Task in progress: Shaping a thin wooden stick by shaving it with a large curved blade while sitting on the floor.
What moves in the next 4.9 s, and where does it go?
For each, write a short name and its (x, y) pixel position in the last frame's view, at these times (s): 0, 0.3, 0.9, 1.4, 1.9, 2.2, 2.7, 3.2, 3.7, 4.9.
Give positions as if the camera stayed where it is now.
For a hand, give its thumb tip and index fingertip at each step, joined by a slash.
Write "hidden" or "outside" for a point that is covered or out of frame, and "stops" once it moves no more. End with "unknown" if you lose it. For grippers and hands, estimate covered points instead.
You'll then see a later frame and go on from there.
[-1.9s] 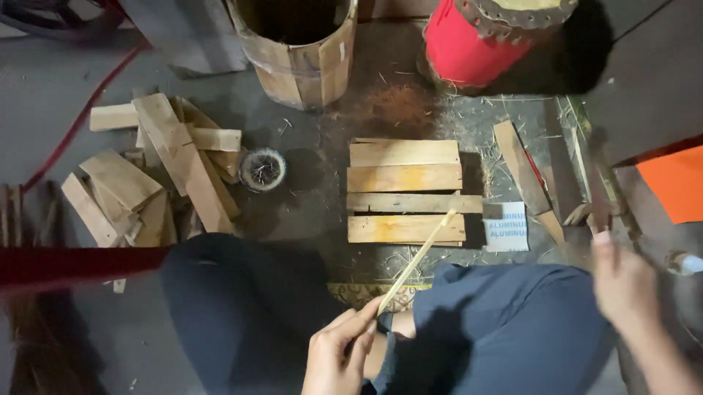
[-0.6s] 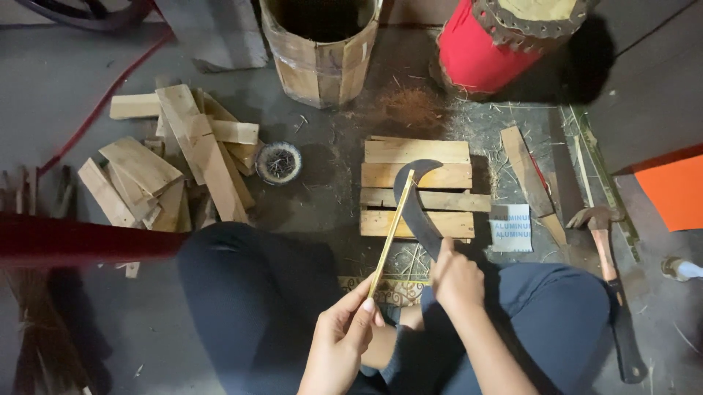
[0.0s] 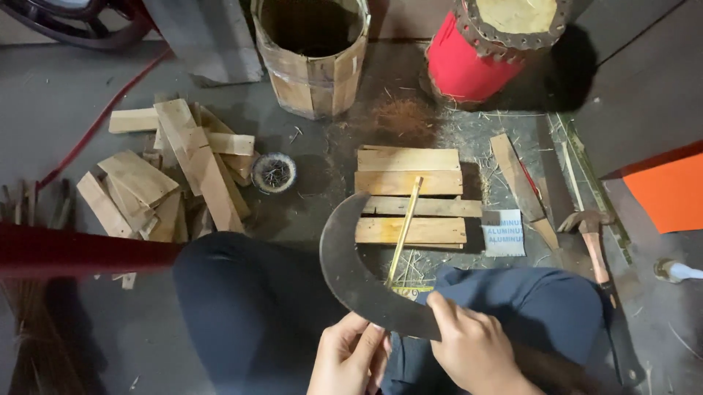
thin pale wooden stick: (400, 250) (400, 262) (420, 273) (390, 267) (416, 266) (405, 288) (409, 249) (381, 240) (405, 253) (409, 260)
large curved blade with wooden handle: (428, 323) (429, 316) (437, 340) (595, 232) (437, 335) (528, 246) (505, 257) (476, 280) (428, 323) (480, 305)
left hand: (384, 317)/(384, 349) (384, 327)/(388, 351) (397, 336)/(394, 375) (365, 331)/(375, 303) (395, 330)/(375, 368) (376, 346)/(387, 320) (375, 314)/(389, 284) (360, 303)/(366, 270) (371, 327)/(381, 341) (375, 325)/(391, 302)
right hand: (434, 331)/(435, 305) (420, 325)/(437, 295) (430, 328)/(447, 323) (586, 232)/(595, 237) (434, 332)/(445, 314) (537, 256)/(528, 236) (500, 261)/(502, 270) (473, 295)/(481, 264) (436, 321)/(430, 298) (492, 324)/(479, 284)

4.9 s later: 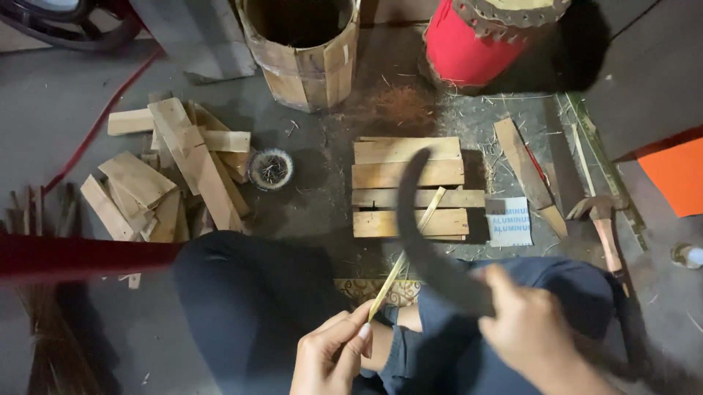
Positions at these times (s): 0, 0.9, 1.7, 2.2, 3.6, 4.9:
thin pale wooden stick: (402, 259) (391, 260) (380, 270) (388, 237) (417, 302) (382, 234)
large curved blade with wooden handle: (481, 300) (637, 213) (524, 216) (458, 242) (450, 267) (443, 256)
left hand: (368, 326)/(384, 302) (360, 323)/(376, 301) (351, 330)/(365, 308) (365, 297)/(376, 273) (359, 328)/(363, 320) (368, 298)/(387, 297)
right hand: (493, 319)/(480, 279) (628, 215)/(638, 223) (529, 227)/(526, 211) (448, 242)/(460, 245) (474, 270)/(463, 275) (419, 253)/(444, 234)

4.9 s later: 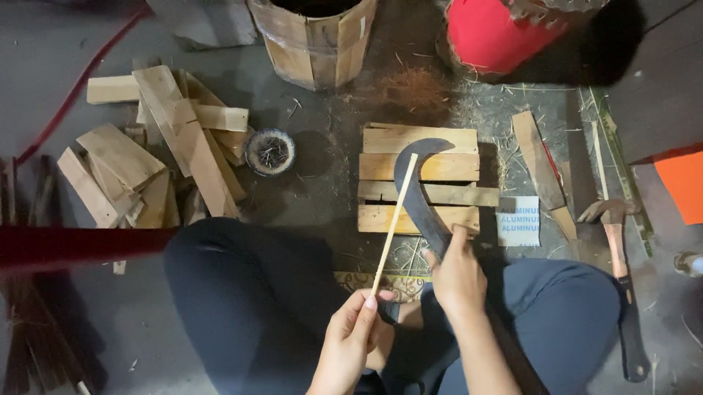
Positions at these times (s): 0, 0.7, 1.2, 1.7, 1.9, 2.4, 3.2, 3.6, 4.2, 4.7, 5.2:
thin pale wooden stick: (391, 232) (368, 228) (420, 231) (422, 281) (402, 251) (429, 237) (415, 248) (416, 238) (420, 240) (399, 263) (418, 238)
large curved blade with wooden handle: (450, 255) (472, 256) (448, 322) (591, 213) (630, 232) (443, 315) (663, 220) (489, 289) (434, 324) (528, 229) (507, 273)
left hand: (373, 299)/(393, 298) (355, 299)/(372, 321) (389, 330)/(400, 355) (378, 367)/outside (374, 326)/(374, 359) (389, 328)/(401, 335) (378, 319)/(392, 339) (386, 318)/(397, 345) (372, 329)/(390, 315) (360, 335)/(363, 365) (382, 313)/(395, 337)
right hand: (426, 251)/(452, 232) (464, 252)/(470, 265) (469, 335)/(466, 309) (602, 232)/(607, 228) (610, 226)/(619, 235) (423, 340)/(456, 287) (658, 206)/(662, 245) (480, 308)/(500, 264) (411, 353)/(448, 299) (507, 241)/(530, 222) (502, 294)/(518, 266)

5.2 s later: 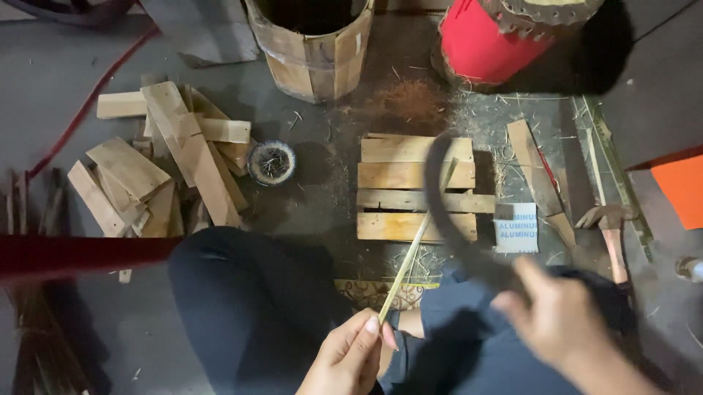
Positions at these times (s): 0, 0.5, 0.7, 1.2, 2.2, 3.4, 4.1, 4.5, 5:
thin pale wooden stick: (415, 245) (420, 254) (393, 283) (401, 234) (409, 255) (402, 232) (425, 245) (433, 256) (410, 243)
large curved blade with wooden handle: (505, 280) (444, 316) (584, 181) (497, 267) (448, 302) (443, 250) (459, 284) (459, 284) (445, 270)
left hand: (380, 319)/(393, 344) (376, 342)/(378, 376) (348, 355)/(354, 385) (361, 314)/(367, 346) (360, 339)/(360, 372) (373, 307)/(378, 328) (395, 317)/(390, 335) (400, 327)/(397, 341) (375, 313)/(392, 324)
right hand: (500, 301)/(516, 273) (424, 347)/(460, 294) (563, 160)/(581, 193) (487, 275)/(494, 275) (440, 334)/(476, 285) (432, 240)/(446, 246) (530, 259)/(539, 247) (523, 257)/(502, 288) (434, 266)/(444, 274)

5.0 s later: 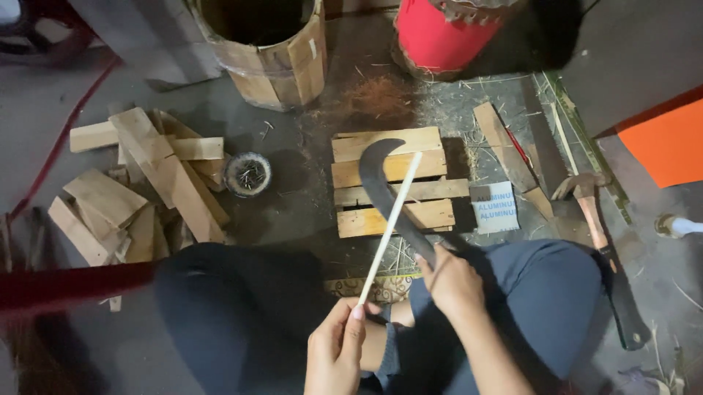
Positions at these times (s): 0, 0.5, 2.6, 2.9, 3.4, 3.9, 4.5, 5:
thin pale wooden stick: (387, 235) (390, 222) (390, 253) (400, 239) (396, 254) (389, 245) (393, 252) (375, 261)
large curved blade with wooden handle: (429, 258) (444, 290) hidden (500, 276) (444, 292) (582, 220) (432, 306) (620, 199)
left hand: (360, 308)/(378, 316) (360, 304)/(371, 331) (348, 324)/(357, 351) (360, 312)/(370, 335) (350, 328)/(353, 348) (347, 318)/(354, 338) (345, 333)/(348, 350) (335, 336)/(339, 351)
right hand: (419, 256)/(430, 261) (478, 298)/(469, 281) unknown

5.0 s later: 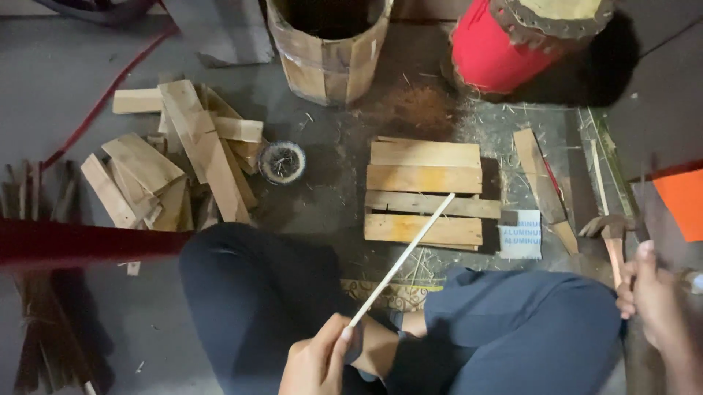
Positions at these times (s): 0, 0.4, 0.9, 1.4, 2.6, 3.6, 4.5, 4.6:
thin pale wooden stick: (397, 266) (424, 258) (395, 278) (410, 254) (416, 243) (423, 254) (364, 251) (361, 251)
large curved blade with wooden handle: (647, 241) (452, 322) (562, 228) (514, 290) (462, 265) (441, 286) stops
left hand: (349, 334)/(350, 350) (368, 325)/(369, 346) (345, 335)/(346, 356) (359, 323)/(361, 346) (370, 315)/(378, 333) (383, 315)/(388, 334) (401, 302)/(400, 301) (401, 302)/(393, 312)
right hand: (645, 244)/(623, 286) (461, 337)/(485, 309) (562, 239)/(565, 255) (521, 306)/(526, 289) (463, 260)/(466, 284) (496, 253)/(476, 277) (411, 334)/(413, 338) (402, 349)/(409, 355)

